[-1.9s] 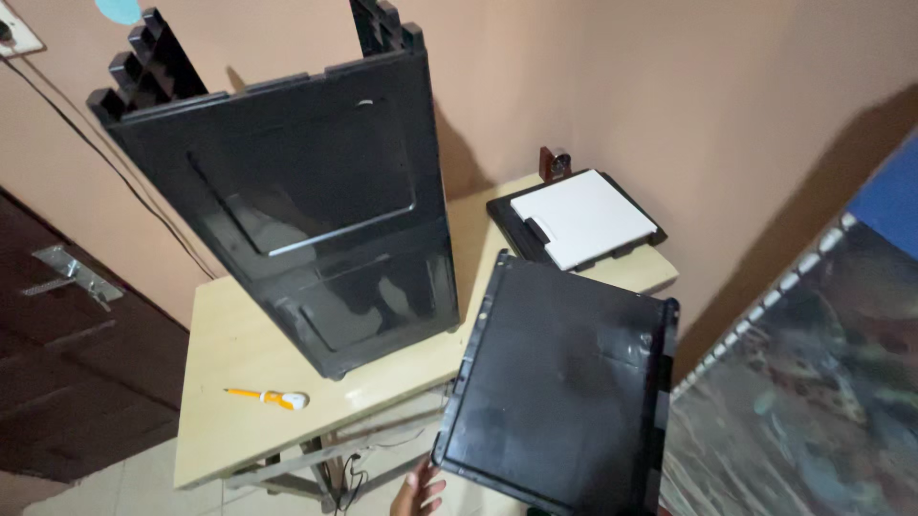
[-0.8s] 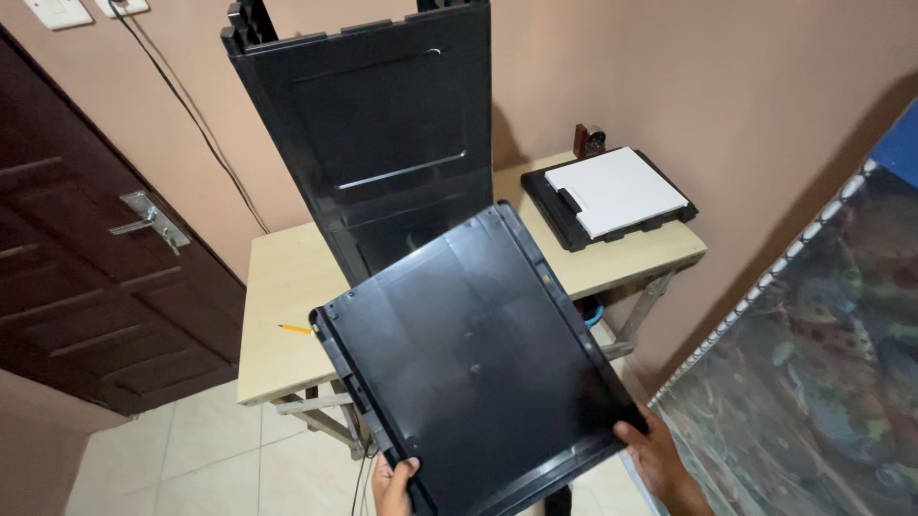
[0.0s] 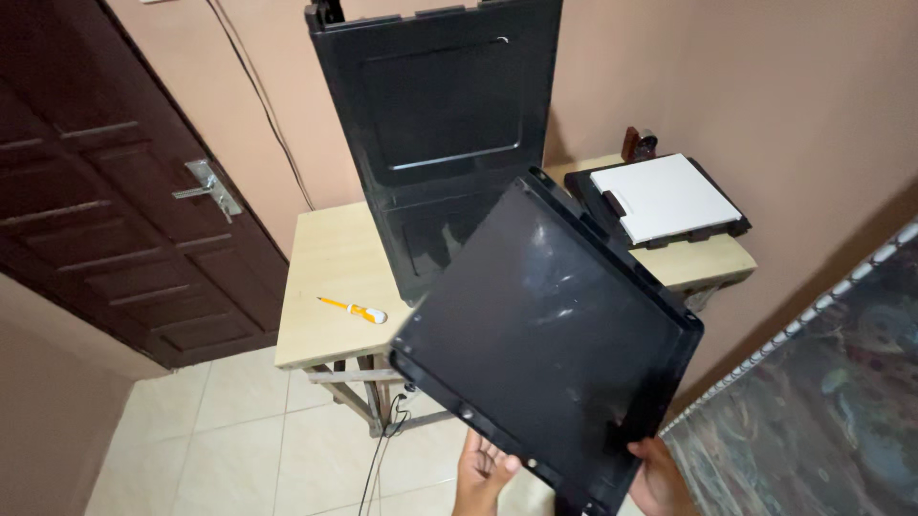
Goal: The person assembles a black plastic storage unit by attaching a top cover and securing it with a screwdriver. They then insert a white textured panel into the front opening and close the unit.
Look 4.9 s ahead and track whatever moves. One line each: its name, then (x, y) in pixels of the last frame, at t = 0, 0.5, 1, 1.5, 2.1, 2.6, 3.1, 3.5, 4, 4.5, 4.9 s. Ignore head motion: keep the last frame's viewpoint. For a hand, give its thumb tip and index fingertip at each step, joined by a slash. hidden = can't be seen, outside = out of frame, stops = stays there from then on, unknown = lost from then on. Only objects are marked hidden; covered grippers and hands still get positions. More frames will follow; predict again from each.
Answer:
black plastic top cover: (548, 337) (567, 358) (595, 373) (592, 374) (583, 367) (530, 311) (553, 299) (574, 287) (584, 265) (568, 259) (570, 272)
left hand: (515, 455)/(489, 402) (444, 406)/(458, 375) (592, 435)/(570, 346) (629, 442)/(616, 351) (569, 354)/(523, 281) (453, 236)/(434, 230) (419, 255)/(423, 264) (394, 251)/(436, 255) (381, 230)/(435, 238) (368, 233)/(424, 237) (374, 241)/(423, 242)
right hand: (630, 445)/(620, 414) (660, 443)/(638, 425) (609, 432)/(569, 457) (597, 445)/(550, 483) (601, 444)/(551, 491) (671, 405)/(608, 456) (658, 389)/(633, 374) (697, 363)/(661, 349) (709, 344)/(673, 325) (717, 331)/(677, 314) (720, 341)/(681, 321)

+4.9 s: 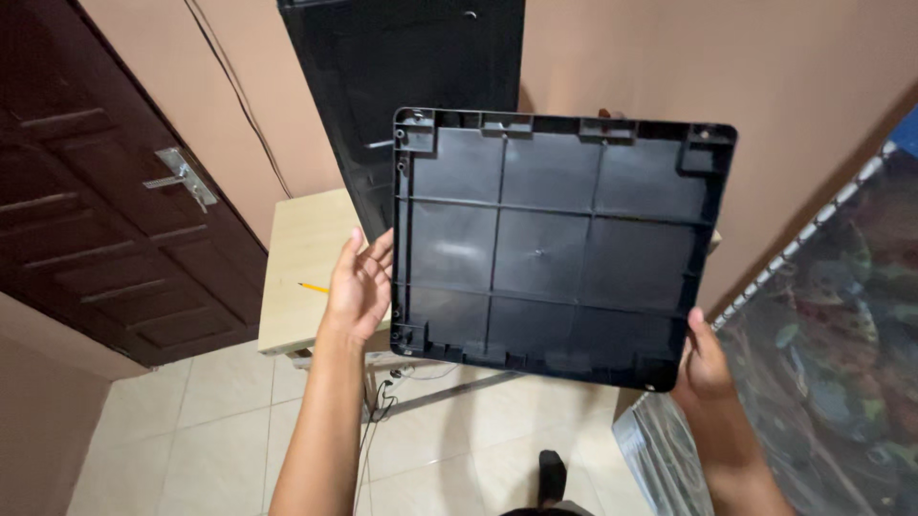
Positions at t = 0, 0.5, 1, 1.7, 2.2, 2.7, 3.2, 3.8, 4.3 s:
black plastic top cover: (552, 251) (628, 263) (637, 273) outside outside outside outside stops
left hand: (357, 229)/(406, 229) (397, 221)/(459, 235) (452, 200)/(474, 206) (481, 136)/outside (393, 7)/outside outside outside outside outside
right hand: (697, 310)/(660, 294) (775, 349)/(748, 304) (748, 390)/(778, 369) (603, 148)/(675, 106) outside outside outside outside outside

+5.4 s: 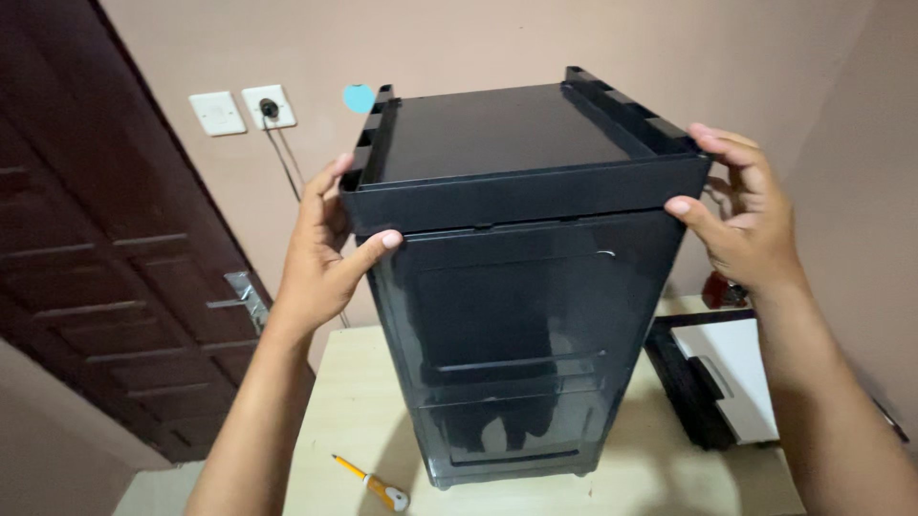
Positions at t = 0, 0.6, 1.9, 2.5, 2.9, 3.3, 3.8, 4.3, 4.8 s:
left hand: (398, 238)/(352, 157) (381, 237)/(338, 182) (378, 239)/(349, 195) (384, 239)/(351, 194) (382, 238)/(352, 194) (382, 241)/(347, 197) (466, 349)/(374, 333) (466, 346)/(376, 328) (627, 246)/(608, 174)
right hand: (672, 202)/(704, 145) (681, 207)/(735, 141) (673, 208)/(720, 149) (673, 208)/(719, 151) (672, 208)/(717, 151) (671, 211)/(716, 154) (625, 314)/(650, 265) (605, 335)/(628, 296) (659, 245)/(738, 172)

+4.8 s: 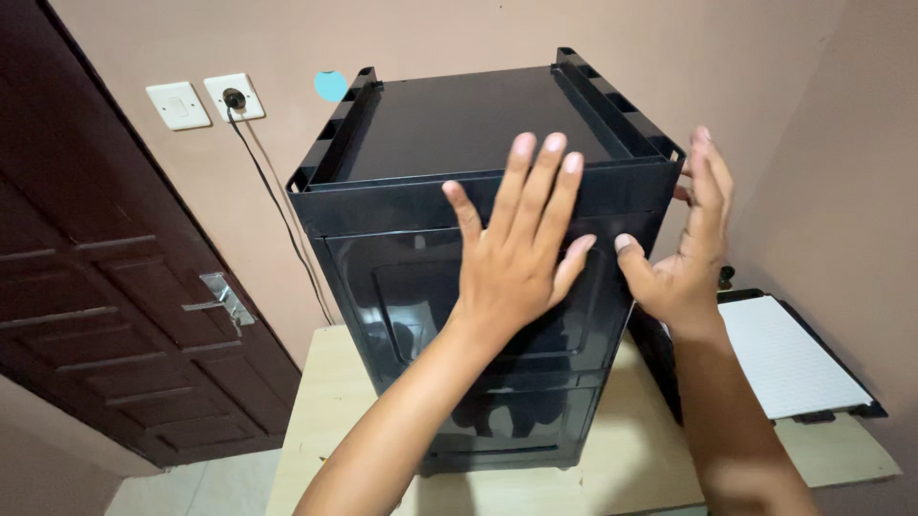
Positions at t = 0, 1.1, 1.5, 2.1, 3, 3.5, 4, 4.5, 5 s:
black plastic top cover: (473, 133) (480, 133) (485, 135) (482, 135) (442, 139) (431, 138) (434, 132) (430, 134) (447, 138)
black plastic storage unit: (495, 344) (466, 318) (468, 316) (501, 324) (442, 341) (444, 336) (465, 321) (461, 318) (449, 326)
left hand: (588, 236)/(563, 161) (637, 198)/(640, 146) (642, 201)/(649, 149) (415, 230)/(365, 177) (330, 242)/(284, 184) (318, 237)/(283, 186) stops
right hand: (625, 233)/(701, 154) (633, 218)/(680, 164) (640, 225)/(684, 169) (635, 218)/(677, 167) (409, 243)/(413, 188) (342, 232)/(339, 183) (343, 232)/(339, 186) (342, 233)/(338, 184) (490, 227)/(490, 174)

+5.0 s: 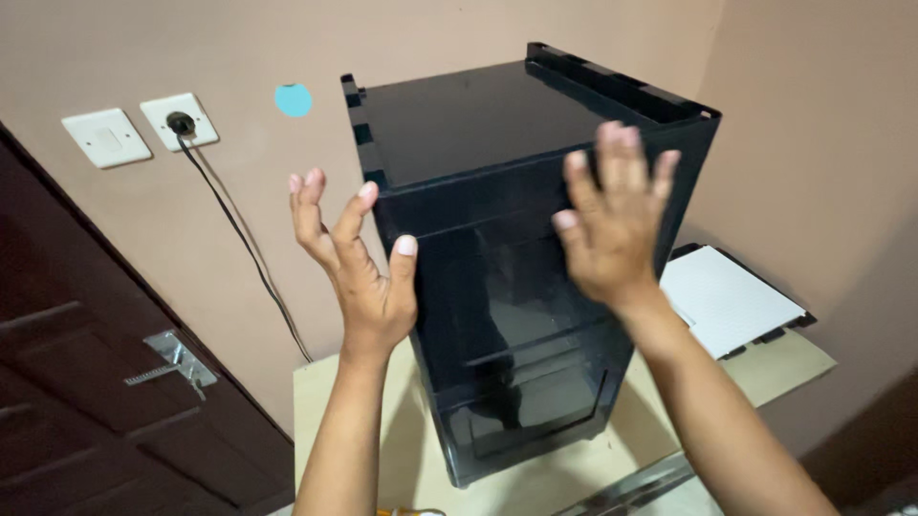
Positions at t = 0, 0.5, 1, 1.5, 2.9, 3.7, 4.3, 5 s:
black plastic top cover: (502, 129) (507, 127) (524, 120) (497, 118) (523, 132) (515, 128) (538, 120) (522, 121)
black plastic storage unit: (524, 315) (537, 314) (558, 309) (528, 308) (540, 306) (521, 293) (558, 290) (536, 294)
left hand: (410, 236)/(371, 190) (393, 239)/(358, 196) (426, 266)/(353, 225) (594, 335)/(495, 339) (545, 375)/(460, 362) (619, 371)/(550, 368) (537, 381)/(442, 350) (461, 371)/(382, 322)
right hand: (562, 208)/(572, 155) (638, 235)/(662, 222) (700, 178)/(699, 180) (615, 169)/(583, 176) (642, 197)/(630, 205) (611, 176)/(591, 181) (644, 207)/(620, 203) (634, 285)/(648, 274)

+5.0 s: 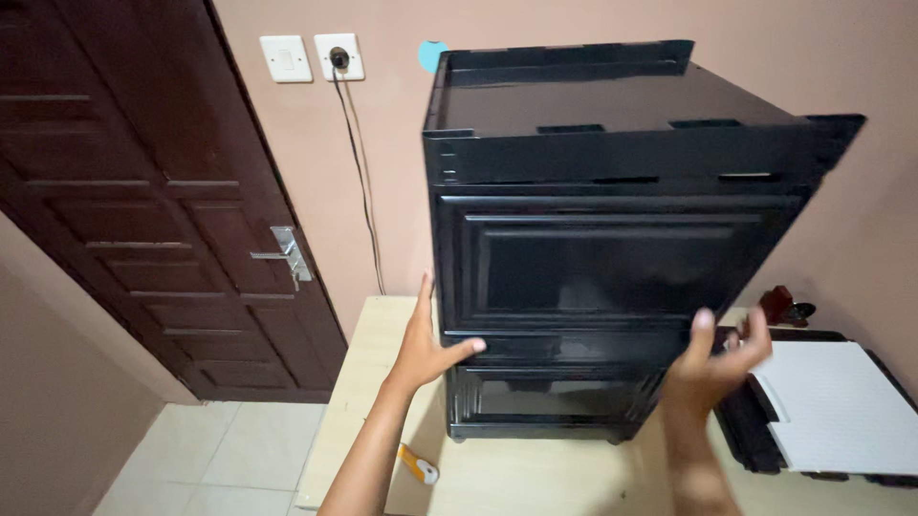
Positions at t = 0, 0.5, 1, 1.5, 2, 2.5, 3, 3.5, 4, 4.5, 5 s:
black plastic top cover: (602, 103) (565, 96) stops
black plastic storage unit: (581, 294) (532, 290) (509, 281) (499, 296) (476, 299) (475, 298) (477, 300) (486, 299) (477, 300) stops
yellow and white screwdriver: (415, 463) (397, 446) (404, 444) (515, 403) (478, 268) (464, 245) (481, 275) (495, 261) (498, 262) (465, 257) (437, 234)
left hand: (479, 336)/(424, 266) (443, 186)/(410, 107) (439, 175)/(426, 119) (434, 183)/(423, 131) (425, 179)/(416, 132) (428, 179)/(420, 131) (432, 178)/(421, 129) (434, 181)/(424, 129) (435, 180)/(417, 129) (432, 185)/(418, 128) (427, 180)/(417, 126)
right hand: (695, 323)/(719, 317) (409, 461)/(421, 420) (412, 467)/(413, 443) (521, 425)/(542, 404) (518, 313)/(515, 273) (524, 305)/(489, 267) (516, 321)/(510, 284) (545, 311)/(523, 277) (544, 321)/(530, 277) (523, 317)/(504, 272) (509, 300)/(477, 255)

